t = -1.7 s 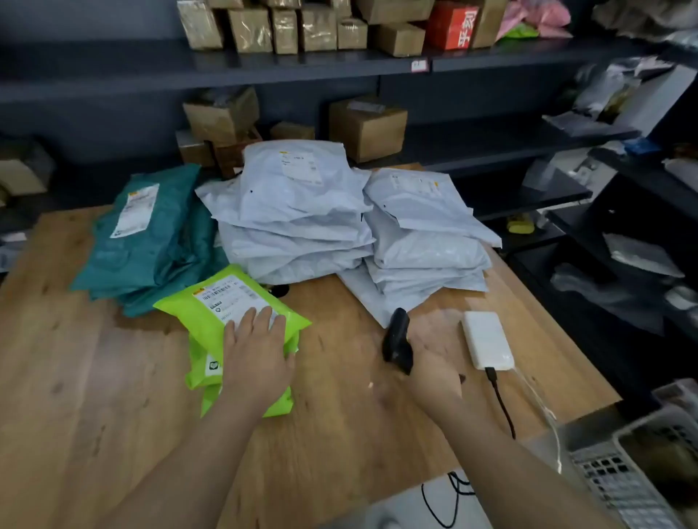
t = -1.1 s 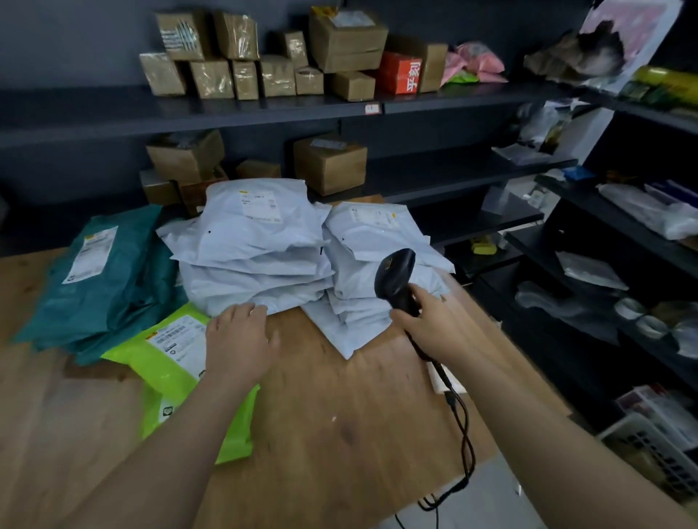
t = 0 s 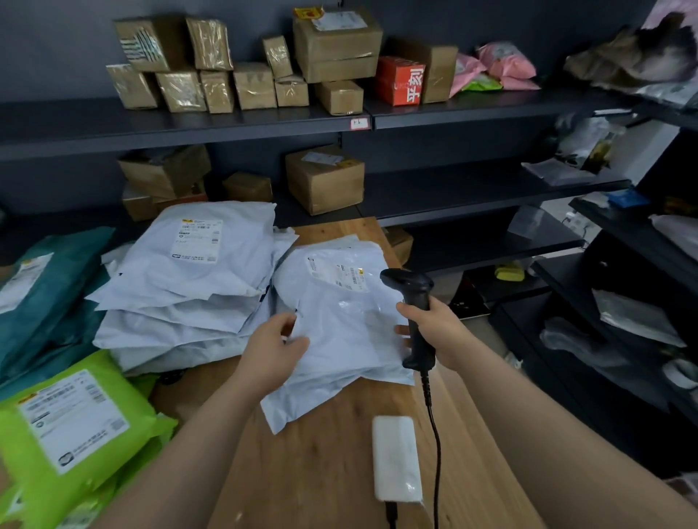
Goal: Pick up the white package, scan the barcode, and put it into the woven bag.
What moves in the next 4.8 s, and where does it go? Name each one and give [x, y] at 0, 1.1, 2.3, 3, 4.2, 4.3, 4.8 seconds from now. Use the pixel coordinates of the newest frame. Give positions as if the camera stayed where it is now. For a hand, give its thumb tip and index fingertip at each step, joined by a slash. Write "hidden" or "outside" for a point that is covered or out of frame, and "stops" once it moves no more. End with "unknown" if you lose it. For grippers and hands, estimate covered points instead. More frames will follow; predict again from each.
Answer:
black barcode scanner: [417, 311] [390, 401] [189, 489] [169, 492] outside outside outside
white mailer package: [344, 305] [315, 427] [139, 481] [140, 504] hidden hidden outside
left hand: [306, 335]/[307, 330] [287, 365]/[277, 324] [44, 495]/[73, 475] [12, 502]/[54, 479] unknown
right hand: [396, 302]/[401, 296] [369, 396]/[373, 390] [138, 502]/[159, 505] [123, 485]/[148, 493] outside outside outside

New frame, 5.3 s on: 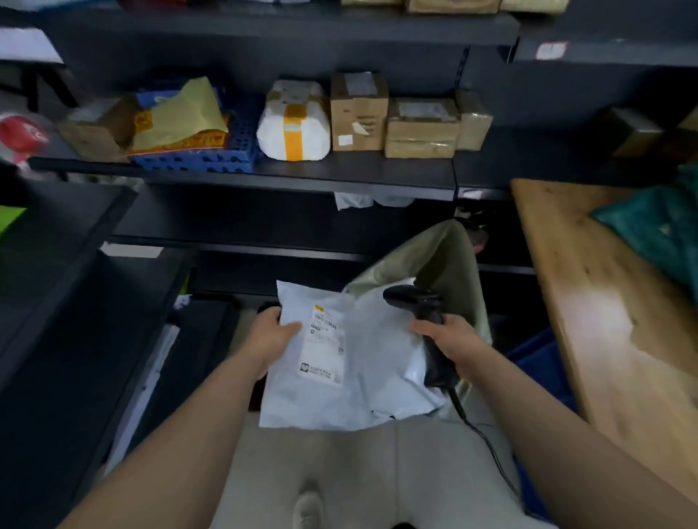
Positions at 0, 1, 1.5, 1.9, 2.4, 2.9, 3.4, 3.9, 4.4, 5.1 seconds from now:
black barcode scanner: [430, 327] [410, 318] [416, 320] [411, 319] [409, 328] [478, 367] outside outside outside outside
white mailer package: [347, 358] [384, 358] [381, 353] [381, 347] [382, 365] [382, 365] hidden hidden hidden hidden
green woven bag: [431, 278] [431, 278] [445, 301] [422, 299] [425, 311] [415, 306] stops
left hand: [298, 322]/[300, 320] [355, 321]/[356, 324] [347, 318]/[347, 317] [332, 324]/[333, 309] [337, 329]/[334, 317] [379, 333]/[382, 324] outside outside outside outside
right hand: [406, 325]/[409, 330] [397, 321]/[399, 326] [403, 321]/[407, 324] [398, 315]/[404, 320] [397, 329]/[402, 329] [458, 377]/[469, 382] outside outside outside outside

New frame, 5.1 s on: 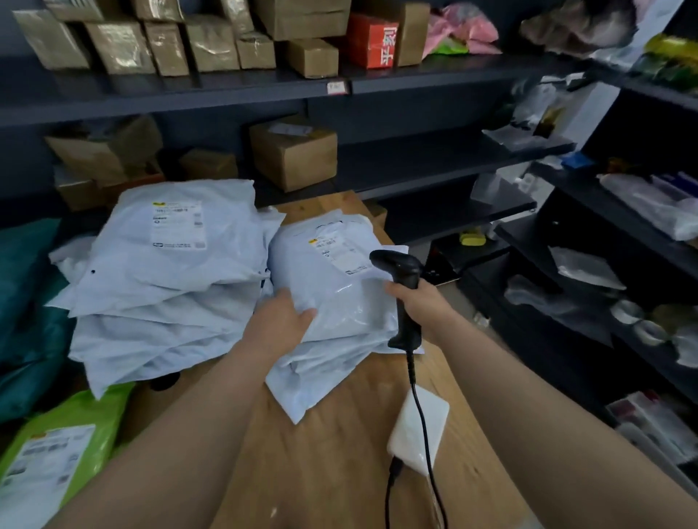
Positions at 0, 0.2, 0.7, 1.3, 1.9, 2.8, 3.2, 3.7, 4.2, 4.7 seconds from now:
black barcode scanner: [406, 292] [397, 286] [428, 322] [321, 365] [139, 429] [147, 401] [13, 502] hidden hidden outside
white mailer package: [333, 273] [334, 275] [360, 306] [194, 383] [55, 437] [66, 423] outside hidden hidden outside
left hand: [313, 307]/[288, 307] [311, 294]/[286, 304] [352, 329]/[317, 293] [173, 425]/[179, 376] [1, 454]/[5, 426] outside/[4, 409] outside unknown
right hand: [388, 283]/[390, 280] [378, 278]/[378, 278] [410, 308]/[408, 312] [286, 361]/[289, 349] [95, 435]/[125, 451] [87, 398]/[114, 402] outside unknown

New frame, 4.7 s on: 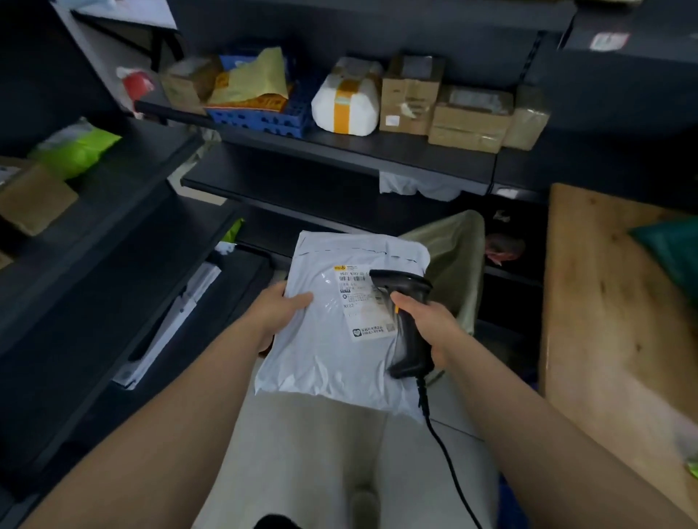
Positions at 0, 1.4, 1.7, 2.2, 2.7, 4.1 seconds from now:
white mailer package: [344, 322] [374, 307] [379, 312] [380, 327] [380, 327] hidden
green woven bag: [449, 267] [436, 285] [437, 290] [436, 294] [402, 293] hidden
left hand: [312, 294]/[308, 290] [334, 294]/[336, 280] [324, 300]/[331, 279] [333, 308]/[337, 285] [346, 296]/[354, 282] unknown
right hand: [390, 293]/[391, 308] [401, 295]/[407, 307] [407, 299]/[419, 311] [392, 312]/[393, 320] [399, 308]/[407, 320] unknown

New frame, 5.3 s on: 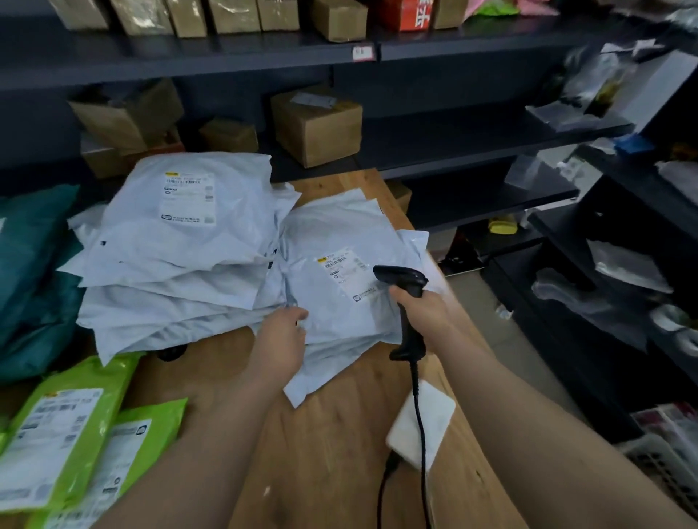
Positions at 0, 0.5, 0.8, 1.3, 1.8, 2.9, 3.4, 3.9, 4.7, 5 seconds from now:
black barcode scanner: [408, 305] [425, 346] [416, 351] [437, 346] [439, 354] [458, 359] [464, 359] [337, 388] hidden outside
white mailer package: [344, 278] [353, 357] [352, 356] [356, 377] [356, 361] [349, 363] [354, 371] [196, 460] hidden hidden
left hand: [299, 326]/[311, 319] [300, 427]/[304, 430] [323, 353]/[286, 340] [302, 327]/[303, 334] [296, 319]/[285, 308] [287, 330]/[278, 320] [291, 329]/[293, 316] [106, 388]/[125, 377] unknown
right hand: [391, 286]/[396, 302] [400, 329]/[406, 339] [391, 334]/[393, 341] [410, 338]/[413, 347] [409, 344]/[418, 359] [428, 356]/[436, 366] [429, 345]/[432, 353] [300, 368]/[300, 376] unknown

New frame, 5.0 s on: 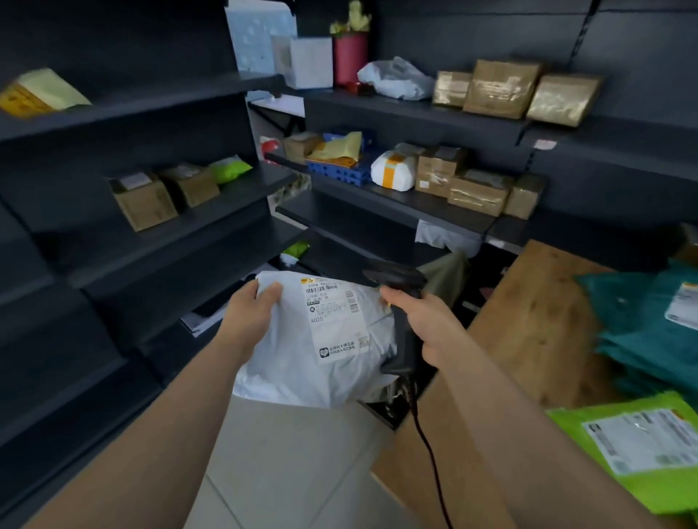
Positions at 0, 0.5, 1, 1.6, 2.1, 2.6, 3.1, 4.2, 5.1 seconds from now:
black barcode scanner: [404, 311] [367, 254] [405, 268] [417, 298] [422, 305] [403, 317] [394, 295] outside hidden
white mailer package: [316, 338] [315, 267] [370, 281] [390, 321] [392, 305] [381, 315] [381, 315] hidden hidden
green woven bag: [442, 278] [442, 278] [442, 278] [442, 278] [427, 286] [411, 271] [398, 271] [436, 289] hidden
left hand: [274, 281]/[276, 282] [299, 227]/[302, 231] [358, 252]/[363, 254] [378, 294]/[369, 292] [379, 294]/[377, 296] [365, 280]/[362, 283] [356, 281]/[358, 283] [685, 499]/outside outside
right hand: [378, 286]/[382, 296] [356, 237]/[359, 246] [399, 261]/[399, 265] [412, 293]/[414, 295] [414, 300]/[423, 306] [392, 312]/[399, 319] [385, 293]/[387, 298] outside unknown

